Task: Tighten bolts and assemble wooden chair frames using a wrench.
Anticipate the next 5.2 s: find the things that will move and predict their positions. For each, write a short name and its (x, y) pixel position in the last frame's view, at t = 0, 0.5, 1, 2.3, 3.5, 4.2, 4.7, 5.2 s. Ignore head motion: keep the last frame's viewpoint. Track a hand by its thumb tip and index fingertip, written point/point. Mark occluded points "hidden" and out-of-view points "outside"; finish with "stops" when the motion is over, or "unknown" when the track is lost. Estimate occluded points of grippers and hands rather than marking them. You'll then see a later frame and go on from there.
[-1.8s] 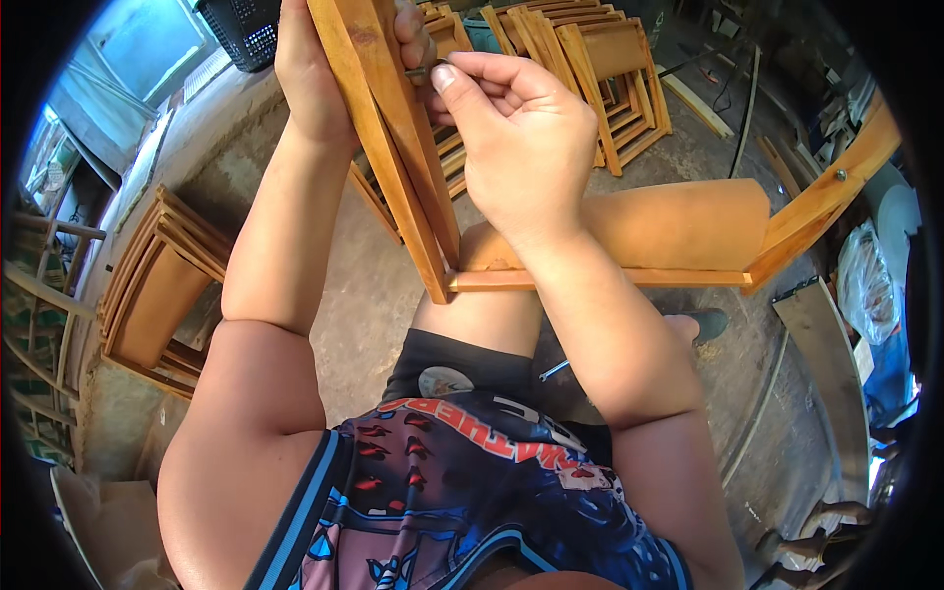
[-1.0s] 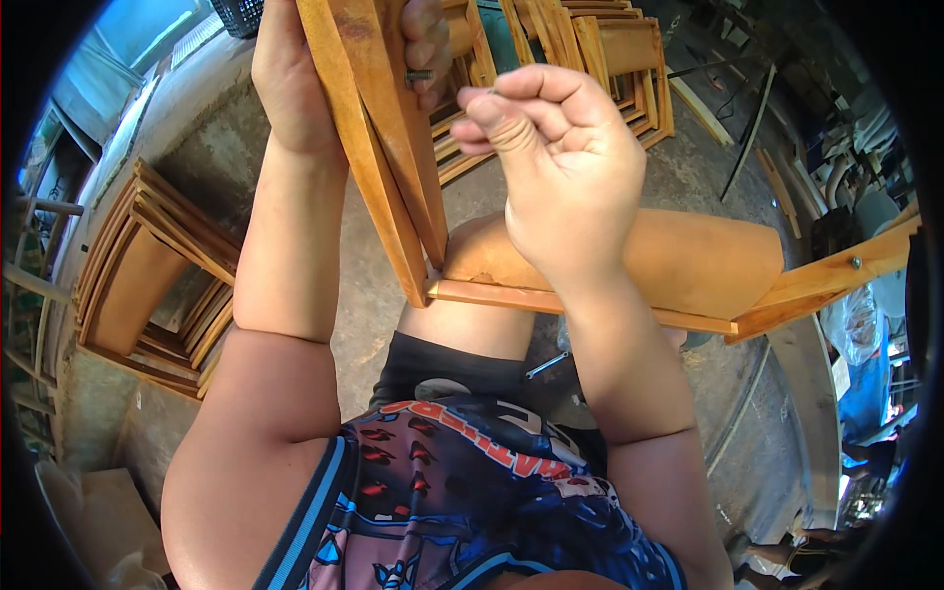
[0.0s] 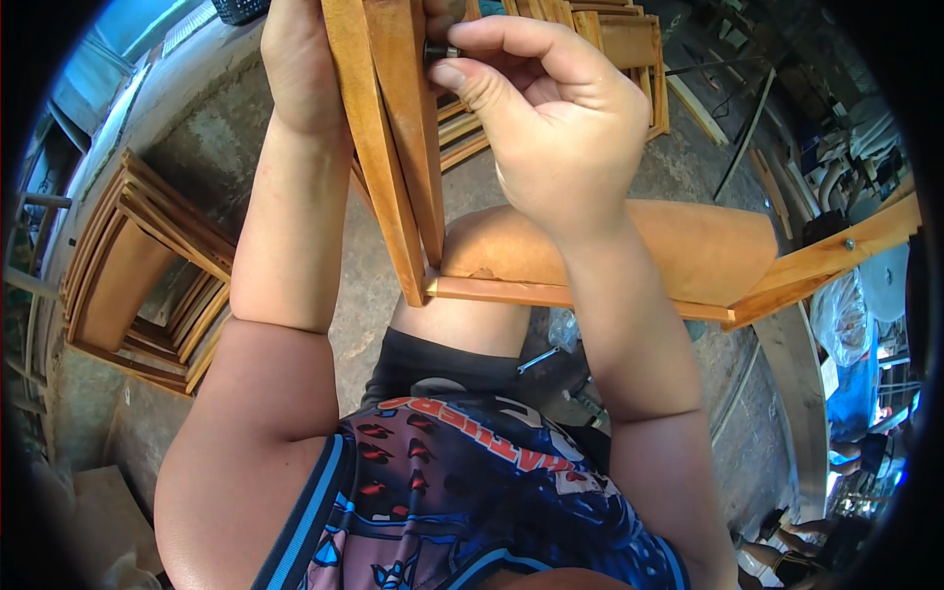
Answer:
small metal nut: (451, 53) (431, 58) (437, 45) (445, 54) (440, 58) (427, 57) (430, 68) (423, 71)
right hand: (441, 61)/(456, 40) (432, 63)/(445, 48) (435, 63)/(448, 57) (455, 156)/(461, 82) (449, 152)/(447, 80) (431, 74)/(448, 52) (441, 82)/(457, 56) (426, 99)/(459, 72)

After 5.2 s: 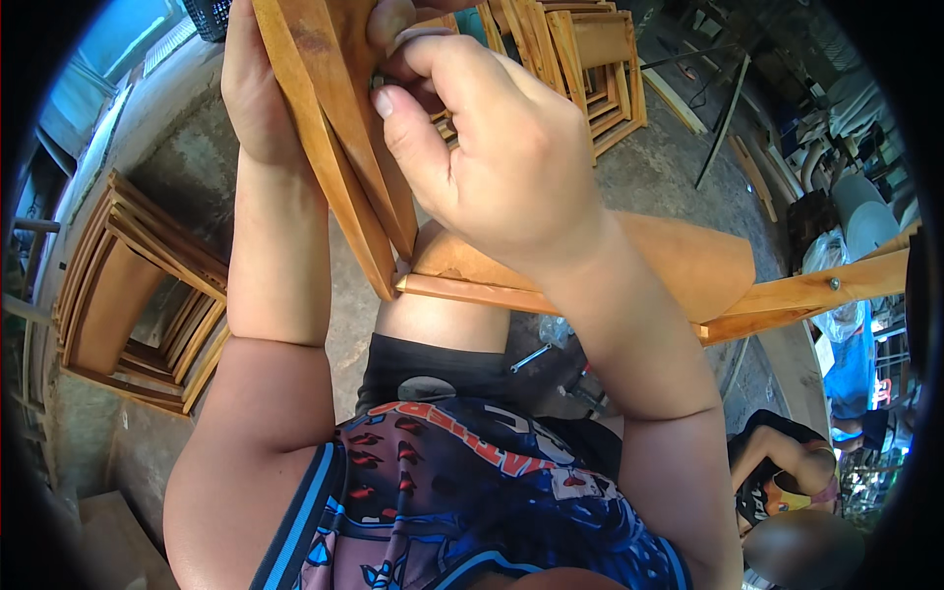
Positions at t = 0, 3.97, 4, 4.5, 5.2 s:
wooden folding chair frame: (378, 218) hidden hidden (369, 237) (373, 220)
silver combination wrench: (531, 357) (609, 300) (615, 296) (586, 182) (426, 109)
small metal nut: (382, 81) hidden hidden hidden (388, 47)
right hand: (386, 107)/(415, 79) (607, 325)/(607, 315) (614, 320)/(614, 311) (597, 239)/(586, 193) (420, 164)/(426, 110)

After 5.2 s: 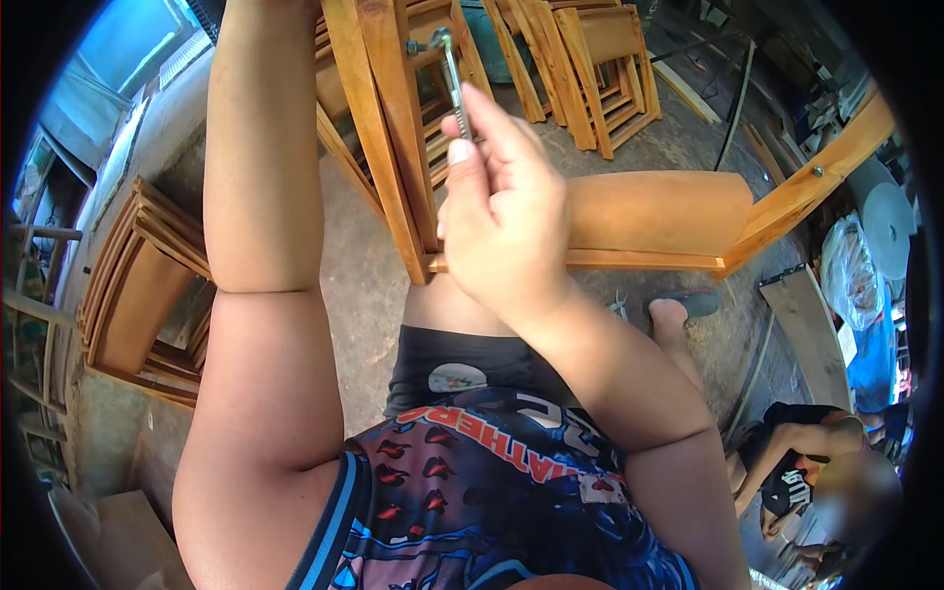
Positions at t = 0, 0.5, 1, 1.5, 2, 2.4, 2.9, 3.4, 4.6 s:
wooden folding chair frame: (410, 206) (402, 211) (362, 171) (383, 223) (388, 205) (375, 206) (378, 208) (377, 213) (369, 206)
silver combination wrench: (457, 100) (437, 91) (392, 133) (403, 31) (408, 24) (411, 95) (425, 115) (421, 95) (411, 187)
small metal nut: (416, 47) (411, 45) (360, 63) (392, 65) (397, 65) (379, 76) (394, 74) (391, 70) (384, 67)
right hand: (452, 152)/(455, 103) (447, 147)/(437, 95) (368, 176)/(378, 148) outside outside (422, 90)/(443, 126) (429, 165)/(446, 163) (433, 125)/(440, 123) (428, 222)/(417, 208)

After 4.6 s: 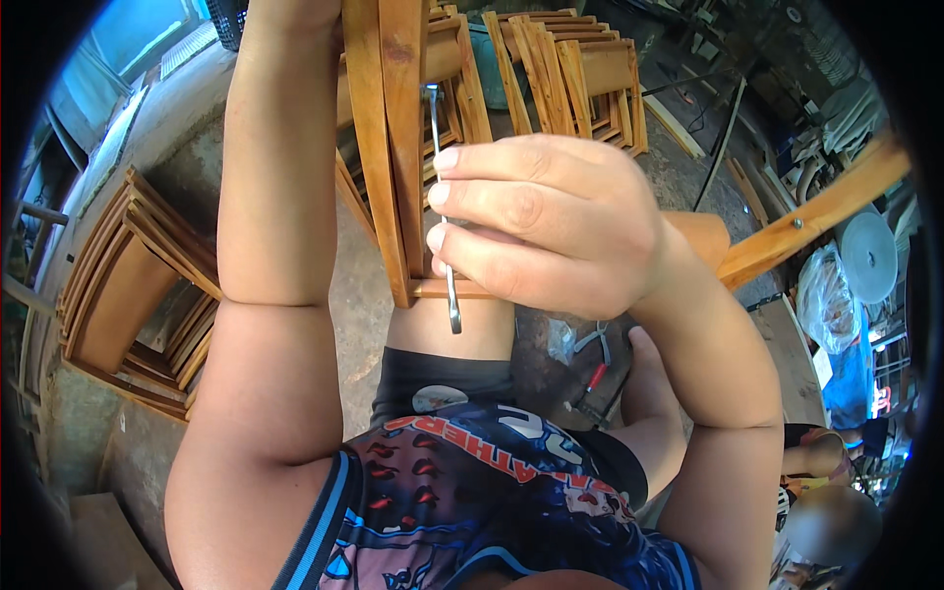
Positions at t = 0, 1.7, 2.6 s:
wooden folding chair frame: (400, 229) (407, 221) (411, 212)
silver combination wrench: (444, 214) (477, 50) (452, 42)
right hand: (455, 249)/(452, 236) outside outside

